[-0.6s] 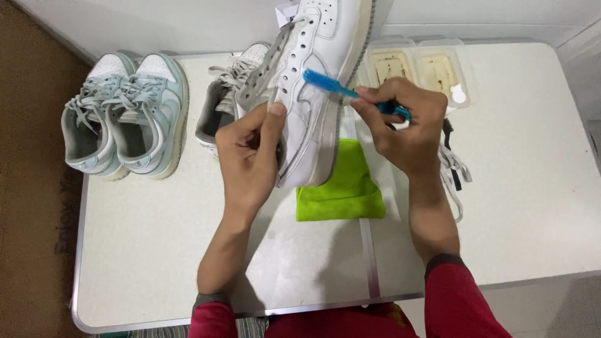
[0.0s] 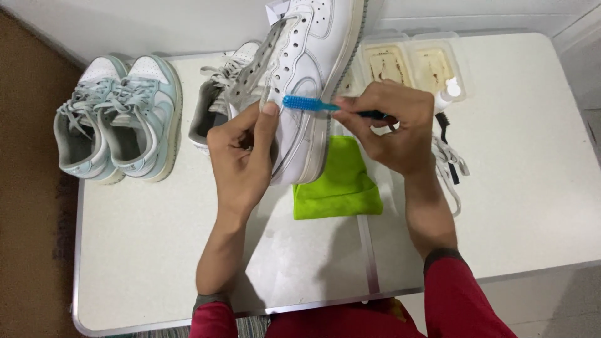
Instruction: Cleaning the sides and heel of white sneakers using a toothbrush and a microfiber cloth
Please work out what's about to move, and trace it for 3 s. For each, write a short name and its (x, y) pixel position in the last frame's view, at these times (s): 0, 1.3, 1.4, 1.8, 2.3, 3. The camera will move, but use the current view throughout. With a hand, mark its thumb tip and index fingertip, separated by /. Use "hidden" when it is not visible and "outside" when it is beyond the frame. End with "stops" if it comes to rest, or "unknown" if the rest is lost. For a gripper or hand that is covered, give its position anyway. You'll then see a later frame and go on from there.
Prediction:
white sneaker without laces: (300, 88) (278, 75) (278, 73) (289, 80) stops
blue toothbrush: (340, 109) (360, 42) (374, 38) (332, 96) (341, 85) (339, 82)
left hand: (268, 105)/(281, 140) (241, 93)/(231, 139) (243, 92)/(230, 141) (256, 96)/(269, 133) (256, 100)/(273, 128) (255, 99)/(244, 145)
right hand: (326, 102)/(336, 108) (361, 48)/(361, 40) (374, 39)/(371, 31) (327, 96)/(329, 90) (337, 80)/(338, 81) (336, 86)/(338, 94)

